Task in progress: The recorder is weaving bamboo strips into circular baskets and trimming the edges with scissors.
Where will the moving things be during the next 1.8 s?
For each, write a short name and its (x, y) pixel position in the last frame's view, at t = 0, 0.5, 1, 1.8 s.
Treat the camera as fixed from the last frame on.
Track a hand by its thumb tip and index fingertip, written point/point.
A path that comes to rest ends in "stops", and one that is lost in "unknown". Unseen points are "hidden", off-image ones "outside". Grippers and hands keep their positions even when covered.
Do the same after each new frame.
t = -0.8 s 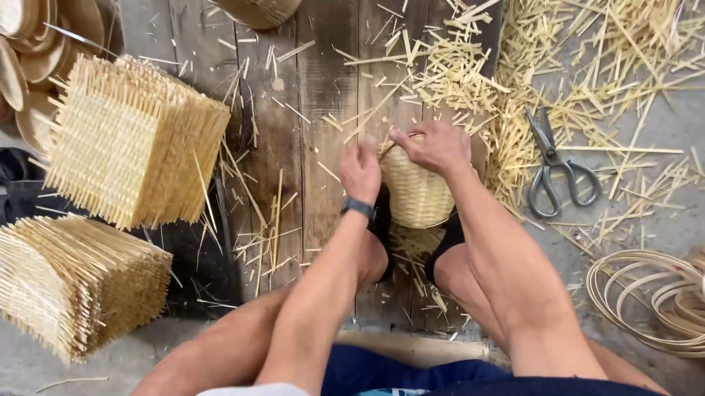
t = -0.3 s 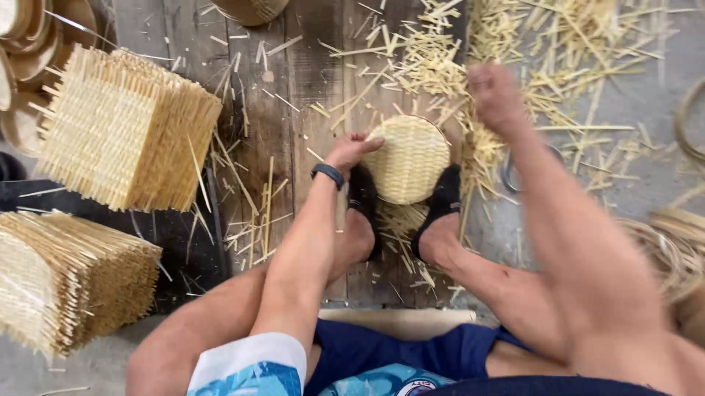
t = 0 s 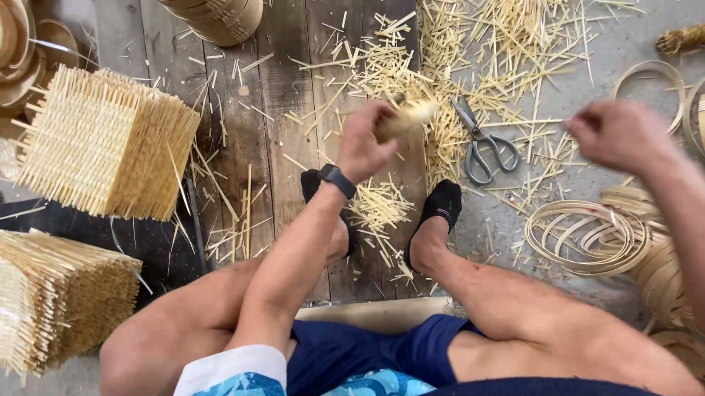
round woven bamboo basket on wooden mold: (403, 119) (391, 141) (394, 151) (397, 154)
metal scissors: (483, 143) (484, 144) (480, 181) (450, 160)
left hand: (394, 137)/(391, 114) (411, 160)/(381, 121) (406, 167)/(398, 120) (406, 179)/(416, 130)
right hand: (564, 126)/(579, 125) (486, 173)/(505, 154) (467, 197)/(480, 200) (467, 161)/(477, 156)

